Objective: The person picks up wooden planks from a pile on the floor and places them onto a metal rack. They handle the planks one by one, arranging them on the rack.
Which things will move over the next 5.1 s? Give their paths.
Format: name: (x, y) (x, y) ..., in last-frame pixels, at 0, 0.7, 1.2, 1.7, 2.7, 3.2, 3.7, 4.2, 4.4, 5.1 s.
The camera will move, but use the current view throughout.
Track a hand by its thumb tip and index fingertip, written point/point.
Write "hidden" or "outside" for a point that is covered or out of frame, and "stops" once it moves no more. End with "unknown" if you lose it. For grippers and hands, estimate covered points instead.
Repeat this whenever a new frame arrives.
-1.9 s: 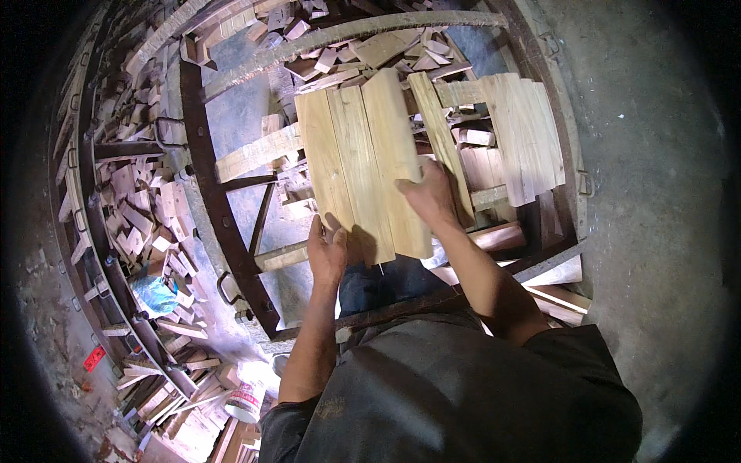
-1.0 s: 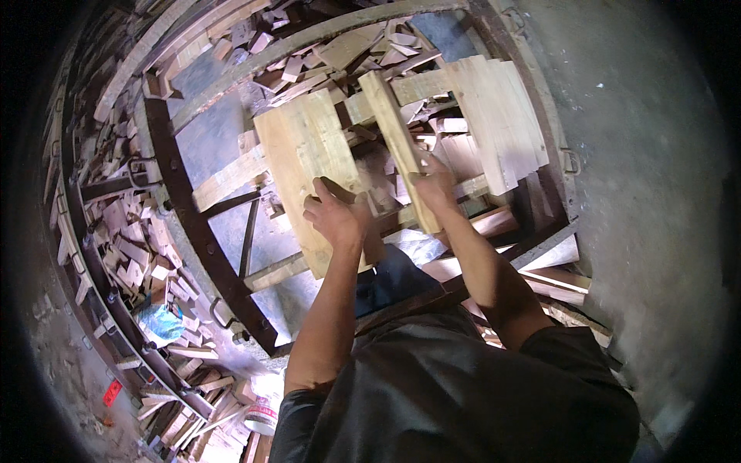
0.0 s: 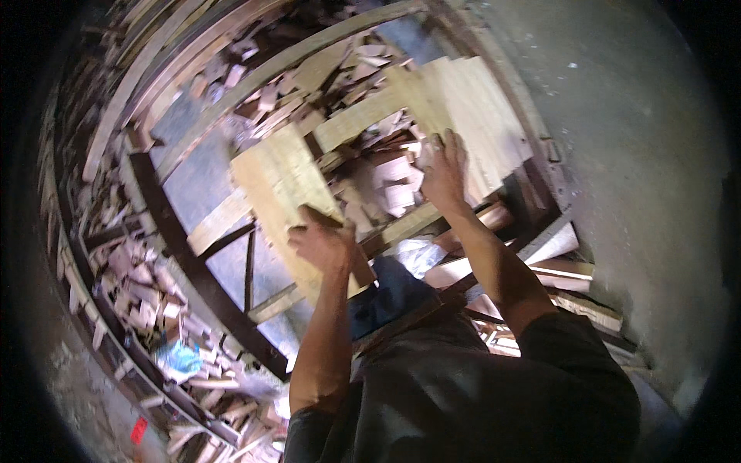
wide pale wooden plank: (303, 194) (321, 207) (267, 192) (247, 245) (263, 241) (271, 250) stops
narrow yellowish wooden plank: (423, 122) (435, 135) stops
orange-toned wooden plank: (267, 216) (267, 216) (267, 216) (267, 216) (290, 223) (294, 218) stops
medium pale wooden plank: hidden hidden (314, 219) (310, 216) (320, 202) stops
left hand: (347, 222)/(300, 209) (304, 218)/(332, 201) (297, 242)/(277, 221) (259, 264)/(230, 262) (300, 283)/(274, 274) (343, 345)/(326, 336) (342, 381)/(330, 370) (339, 440)/(332, 438) (356, 433)/(351, 432) (253, 418)/(246, 414)
right hand: (426, 165)/(434, 138) (357, 319)/(356, 262) (358, 285)/(356, 257) (347, 242)/(347, 221) (341, 216)/(341, 189) (354, 238)/(356, 212) (343, 347)/(341, 336) (341, 306)/(351, 295) (348, 291)/(360, 283) (359, 301)/(367, 296)

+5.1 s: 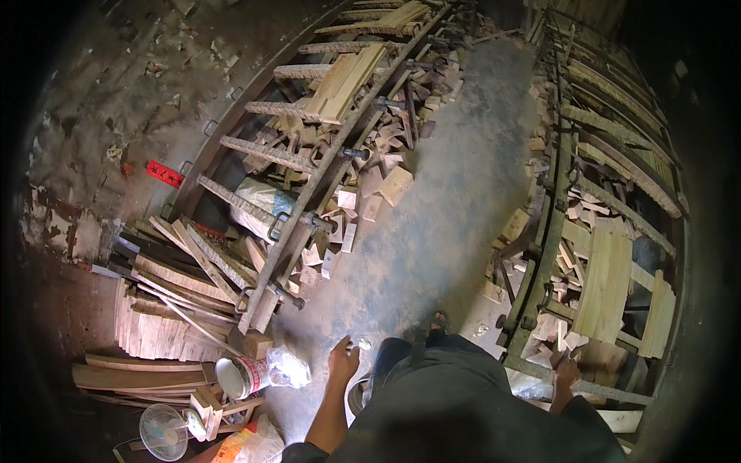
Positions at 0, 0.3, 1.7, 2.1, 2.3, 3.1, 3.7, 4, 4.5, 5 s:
short thick wooden batten: (346, 83) (346, 83) (346, 83) (341, 82) (341, 82) (418, 37) (574, 155) (601, 201) (619, 224) (613, 270)
left hand: (354, 352)/(344, 340) (376, 324)/(372, 311) (342, 112)/(331, 108) (338, 107)/(328, 102) (332, 104)/(326, 100) (388, 54)/(406, 64) (515, 152)/(533, 145) (547, 175)/(563, 168) (581, 190)/(604, 175) (609, 214)/(616, 214)
right hand: (562, 357)/(563, 360) (549, 350)/(547, 354) (490, 211)/(491, 211) (482, 219)/(485, 220) (476, 218)/(479, 220) (455, 183)/(464, 178) (552, 156)/(564, 162) (590, 208)/(597, 205) (609, 278)/(612, 266) (592, 313)/(592, 315)

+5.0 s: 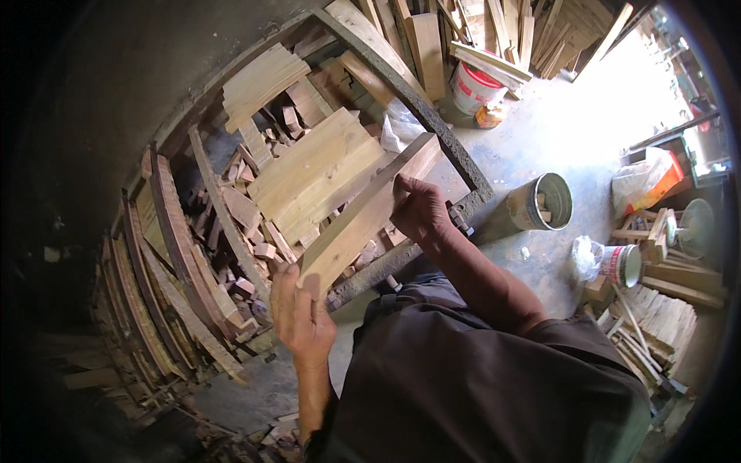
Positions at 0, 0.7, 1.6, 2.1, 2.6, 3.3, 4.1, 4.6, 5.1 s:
short thick wooden batten: (365, 216) (391, 156) (277, 128) (279, 113) (277, 108) stops
left hand: (317, 286)/(307, 279) (354, 247)/(339, 226) (255, 131)/(262, 134) (262, 124)/(269, 122) (262, 119)/(274, 120) (318, 172)/(304, 162) (316, 171)/(304, 162) (312, 172)/(301, 162) (308, 173)/(296, 163)
right hand: (402, 179)/(396, 173) (387, 181)/(373, 163) (456, 113)/(465, 103) (443, 104)/(447, 111) (443, 104)/(445, 111) (442, 104)/(445, 113) (441, 104)/(444, 114) (434, 103)/(438, 114) (431, 103)/(434, 112)

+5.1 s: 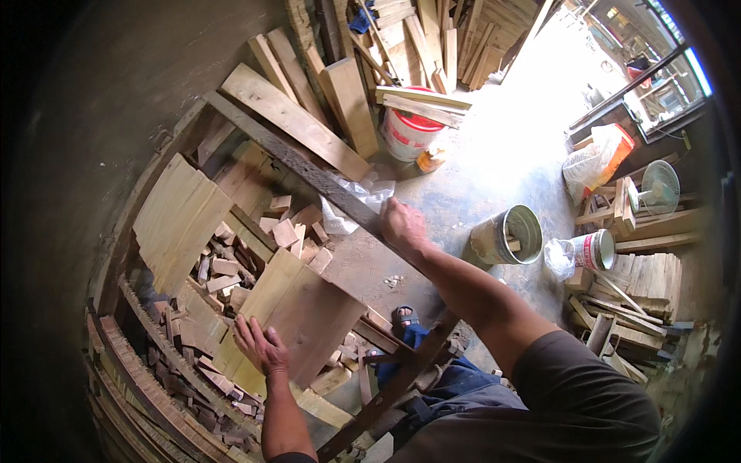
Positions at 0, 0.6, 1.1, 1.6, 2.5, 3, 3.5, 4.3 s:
left hand: (270, 329)/(251, 319) (345, 372)/(327, 361) (384, 395)/(366, 381) (374, 387)/(352, 369) outside unknown
right hand: (387, 206)/(392, 213) (379, 220)/(380, 224) (545, 359)/(543, 358) (480, 432)/(478, 428) (472, 460)/(472, 452) outside outside/(456, 462) (463, 455)/(463, 449)

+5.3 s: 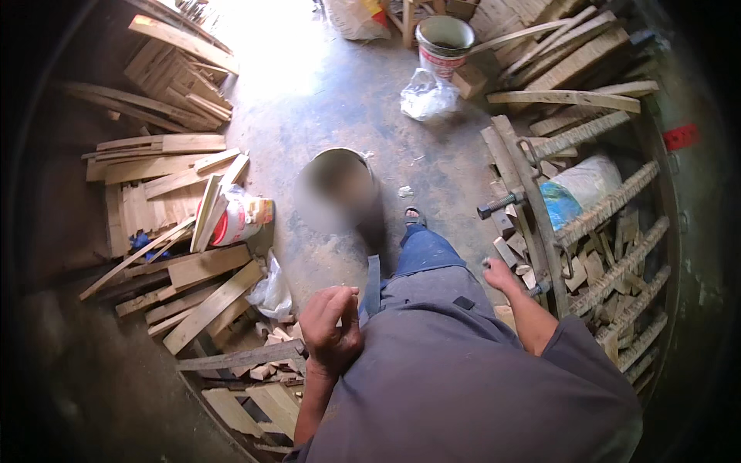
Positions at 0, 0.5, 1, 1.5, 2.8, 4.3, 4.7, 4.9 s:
left hand: (349, 298)/(352, 292) (348, 254)/(344, 246) (335, 318)/(333, 314) (299, 310)/(299, 311) (219, 190)/(220, 195) (76, 122)/(80, 117) (78, 118)/(81, 115) (81, 112)/(84, 108)
right hand: (487, 272)/(483, 265) (492, 224)/(489, 217) (444, 179)/(439, 173) (344, 175)/(338, 173) (252, 63)/(253, 64) (208, 81)/(213, 84) (208, 86)/(212, 89) (200, 92)/(205, 95)

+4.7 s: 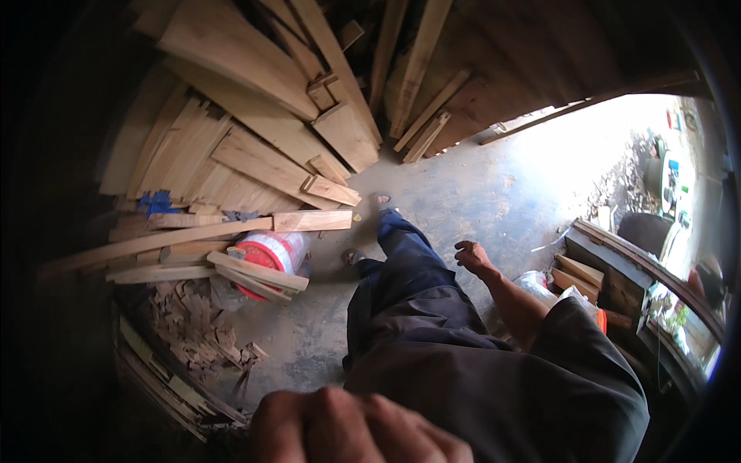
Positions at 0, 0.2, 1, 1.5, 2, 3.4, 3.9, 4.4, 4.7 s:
pair of narrow wooden slats: (426, 137) (426, 137) (426, 137) (426, 137) (426, 137) (428, 159) (429, 272) (288, 384) (266, 403)
left hand: outside outside outside (437, 430)/(431, 431) (409, 297)/(406, 298) (406, 297)/(408, 299) (395, 278)/(401, 263) (318, 420)/(287, 410) (297, 443)/(270, 435)
right hand: (457, 256)/(454, 247) (448, 248)/(445, 240) (470, 266)/(466, 252) (491, 265)/(484, 254) (465, 164)/(459, 144) (449, 159)/(448, 150) (468, 299)/(453, 291) (386, 405)/(359, 393) (351, 421)/(327, 408)

